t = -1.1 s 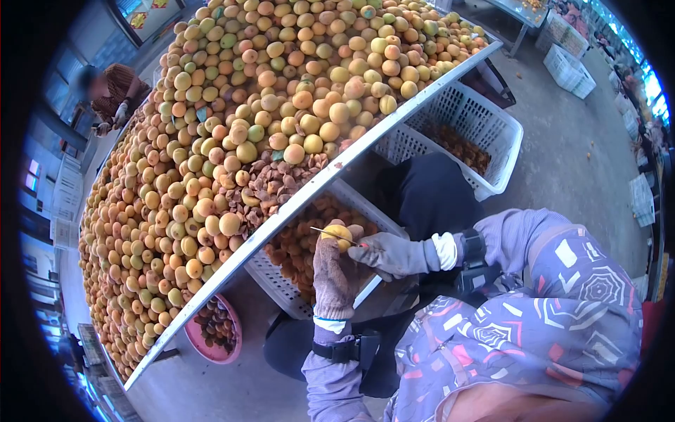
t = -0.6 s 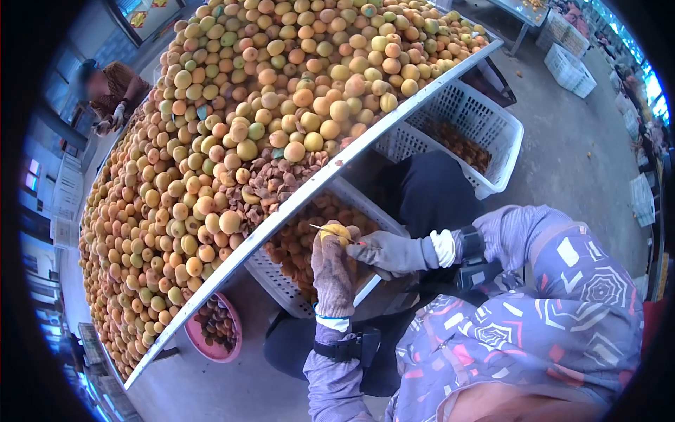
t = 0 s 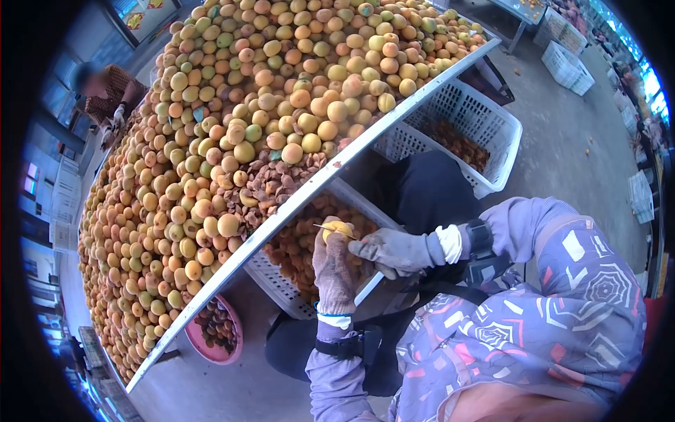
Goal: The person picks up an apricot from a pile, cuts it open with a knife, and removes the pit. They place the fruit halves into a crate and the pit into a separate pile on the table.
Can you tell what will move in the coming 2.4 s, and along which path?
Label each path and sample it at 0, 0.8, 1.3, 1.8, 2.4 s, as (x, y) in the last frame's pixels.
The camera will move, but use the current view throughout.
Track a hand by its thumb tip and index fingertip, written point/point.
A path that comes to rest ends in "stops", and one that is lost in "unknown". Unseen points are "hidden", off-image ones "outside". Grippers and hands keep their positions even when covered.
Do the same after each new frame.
yellow apricot: (336, 232) (333, 240) (328, 237) (325, 238) (323, 241)
left hand: (335, 233)/(335, 221) (337, 241)/(339, 232) (313, 236)/(335, 227) (316, 236)/(332, 229) (328, 235)/(328, 232)
right hand: (349, 245)/(361, 270) (355, 258)/(345, 276) (353, 260)/(354, 272) (347, 257)/(357, 277) (346, 262)/(368, 278)

